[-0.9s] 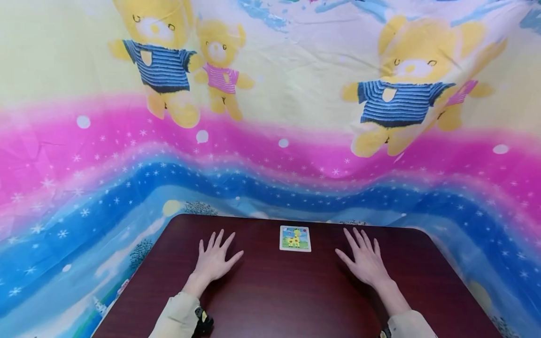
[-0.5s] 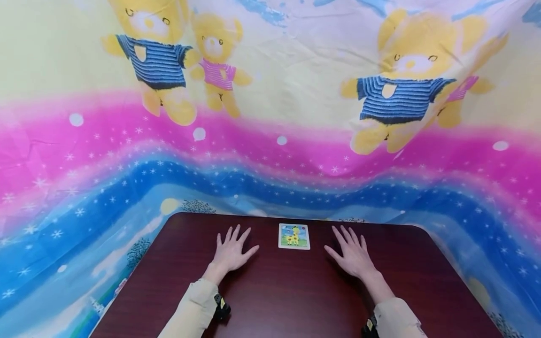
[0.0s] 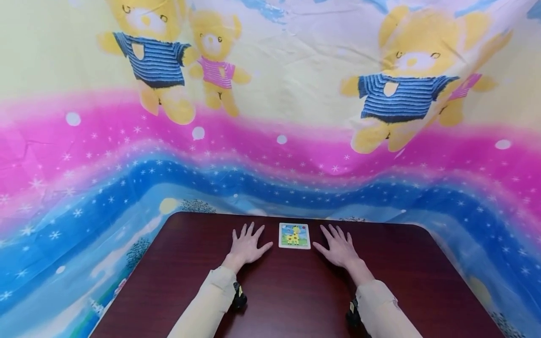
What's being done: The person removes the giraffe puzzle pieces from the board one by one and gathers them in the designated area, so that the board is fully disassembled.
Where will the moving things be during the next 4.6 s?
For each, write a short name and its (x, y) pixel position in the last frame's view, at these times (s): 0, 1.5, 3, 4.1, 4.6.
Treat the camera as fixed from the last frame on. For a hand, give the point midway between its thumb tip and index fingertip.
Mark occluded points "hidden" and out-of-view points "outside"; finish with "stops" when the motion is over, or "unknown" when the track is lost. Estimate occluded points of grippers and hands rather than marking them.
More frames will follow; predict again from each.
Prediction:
giraffe puzzle board: (294, 236) (276, 251) (264, 264) stops
blue and white corner puzzle piece: (287, 229) (268, 244) (256, 254) stops
giraffe head puzzle piece: (295, 229) (277, 244) hidden hidden hidden
blue corner puzzle piece with red spot: (303, 229) (286, 244) hidden hidden hidden
blue and green edge puzzle piece: (286, 236) (267, 251) (255, 263) stops
yellow and blue giraffe body puzzle piece: (294, 237) (277, 252) (265, 265) stops
left hand: (269, 236) (266, 256) (255, 267) unknown
right hand: (321, 235) (289, 255) (263, 255) stops

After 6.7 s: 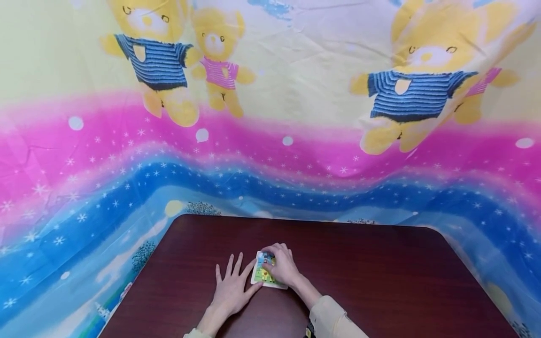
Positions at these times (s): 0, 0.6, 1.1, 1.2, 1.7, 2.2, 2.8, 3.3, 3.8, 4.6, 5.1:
blue and white corner puzzle piece: (264, 257) (268, 255) (296, 248) (300, 248) (311, 246) stops
right hand: (264, 260) (269, 257) (297, 250) (301, 250) (314, 248) (312, 249) (302, 243) (277, 258) (268, 266) (267, 266) (270, 262)

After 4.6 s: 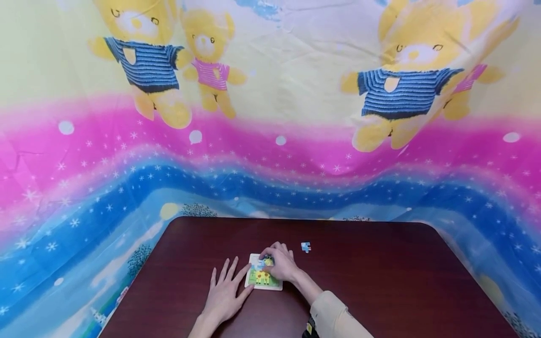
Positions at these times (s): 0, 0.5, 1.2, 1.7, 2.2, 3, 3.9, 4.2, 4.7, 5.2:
giraffe head puzzle piece: (267, 262) (268, 260) (267, 261) (267, 262) (265, 261) (268, 260) (333, 247) (339, 246) stops
right hand: (264, 266) (267, 261) (267, 263) (269, 264) (268, 264) (270, 263) (338, 249) (344, 248) (342, 245) (310, 252)

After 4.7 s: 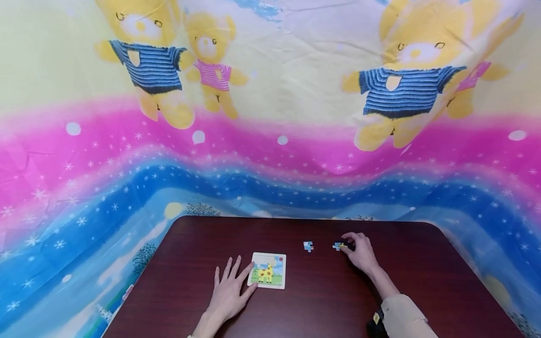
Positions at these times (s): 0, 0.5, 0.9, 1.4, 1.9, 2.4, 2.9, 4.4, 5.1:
blue corner puzzle piece with red spot: (279, 261) (279, 261) (279, 261) (280, 263) (280, 262) (280, 262) (280, 261) (305, 250) (359, 247)
right hand: (344, 245) (312, 252) (285, 262) (276, 268) (277, 267) (276, 267) (278, 261) (306, 252) (363, 247)

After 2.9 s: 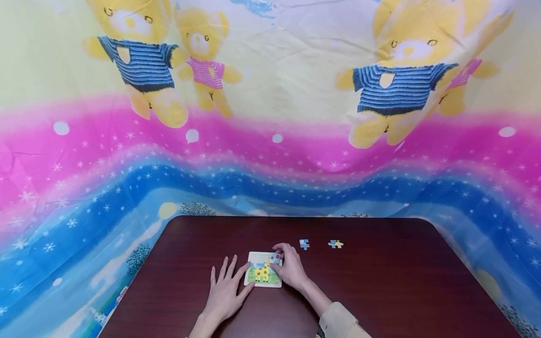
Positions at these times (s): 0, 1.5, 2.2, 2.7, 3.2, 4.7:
blue corner puzzle piece with red spot: (276, 259) (301, 248) (354, 244) (366, 243) stops
right hand: (274, 259) (302, 249) (358, 244) (372, 242) (372, 241) (260, 269)

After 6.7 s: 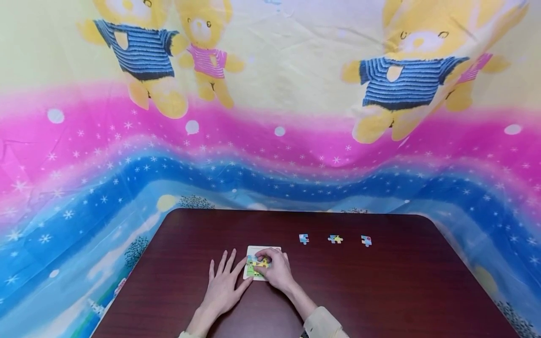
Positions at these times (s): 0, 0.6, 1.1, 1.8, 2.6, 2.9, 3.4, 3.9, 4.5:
blue and green edge puzzle piece: (254, 260) (256, 262) (261, 258) (303, 262) (306, 265) stops
right hand: (256, 263) (257, 265) (261, 262) (307, 264) (310, 265) (296, 262) (268, 260) (264, 262) (262, 264)

